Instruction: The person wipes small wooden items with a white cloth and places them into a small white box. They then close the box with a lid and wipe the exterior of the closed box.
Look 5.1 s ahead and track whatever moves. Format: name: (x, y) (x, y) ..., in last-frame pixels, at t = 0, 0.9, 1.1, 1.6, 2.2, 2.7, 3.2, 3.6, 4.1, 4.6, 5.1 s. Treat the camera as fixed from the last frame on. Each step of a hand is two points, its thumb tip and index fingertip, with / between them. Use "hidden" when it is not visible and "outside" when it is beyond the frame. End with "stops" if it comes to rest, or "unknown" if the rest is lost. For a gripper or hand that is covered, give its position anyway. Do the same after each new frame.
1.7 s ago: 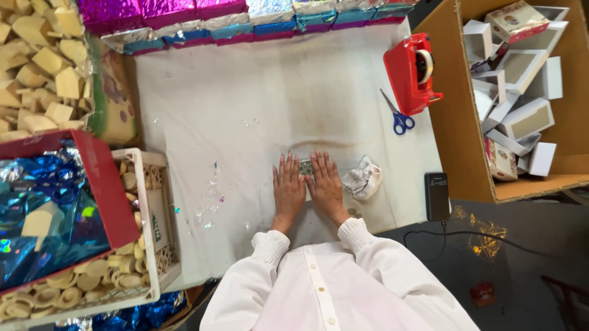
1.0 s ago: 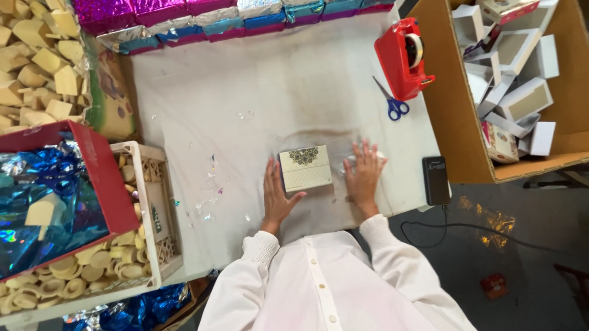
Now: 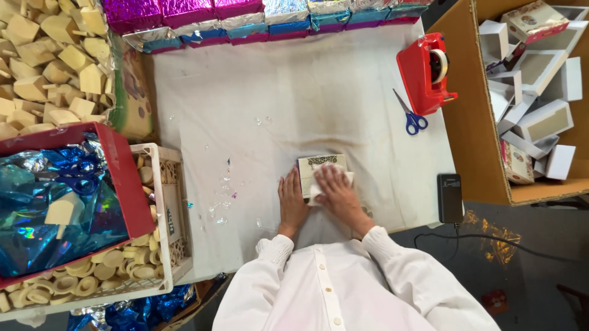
white cloth: (329, 182) (326, 166) (313, 176) (330, 171) (331, 168) (329, 159) (333, 165) (318, 178) (309, 173) (328, 170) (334, 180)
right hand: (313, 194)/(315, 171) (315, 173)/(318, 151) (304, 184)/(307, 161) (321, 180)/(320, 159) (315, 175)/(331, 155) (314, 164)/(325, 142) (319, 173)/(334, 150) (310, 182)/(319, 161) (303, 179)/(309, 156) (322, 178)/(323, 155) (326, 187)/(327, 166)

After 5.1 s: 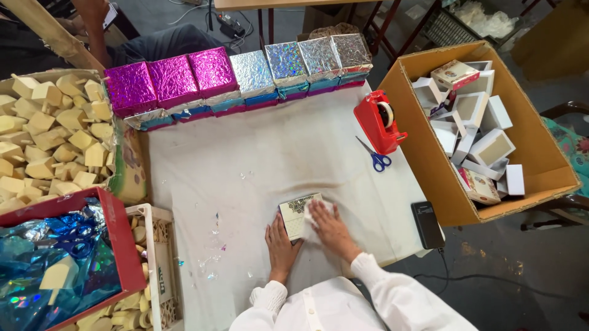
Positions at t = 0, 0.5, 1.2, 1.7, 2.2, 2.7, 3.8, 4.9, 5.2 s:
white cloth: (318, 217) (304, 229) (301, 225) (295, 212) (313, 208) (303, 222) (294, 219) (310, 212) (285, 211)
right hand: (311, 225)/(308, 205) (301, 233)/(299, 211) (294, 232)/(292, 210) (293, 217)/(294, 195) (307, 216)/(305, 196) (298, 228)/(294, 207) (293, 222)/(299, 200) (309, 218)/(309, 196) (284, 214)/(286, 192)

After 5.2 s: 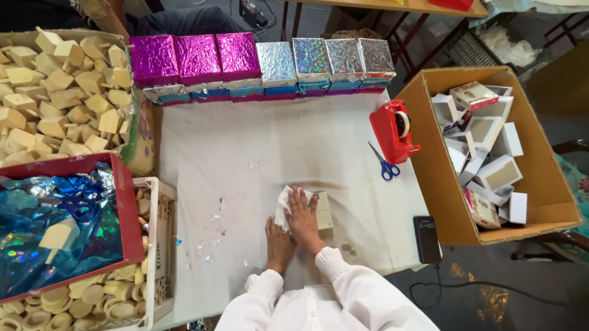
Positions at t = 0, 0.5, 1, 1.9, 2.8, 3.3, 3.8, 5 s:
white cloth: (290, 207) (310, 191) (297, 216) (305, 191) (289, 200) (312, 216) (286, 216) (347, 216)
left hand: (300, 235)/(286, 214) (302, 231)/(275, 206) (293, 229)/(277, 205) (302, 230)/(276, 205) (299, 232)/(281, 214) (297, 234)/(281, 207) (294, 231)/(287, 216) (302, 226)/(279, 201)
right hand: (288, 209)/(294, 188) (308, 197)/(317, 177) (295, 225)/(294, 201) (306, 194)/(316, 175) (288, 207)/(291, 186) (309, 224)/(309, 203) (286, 224)/(286, 202) (349, 214)/(354, 208)

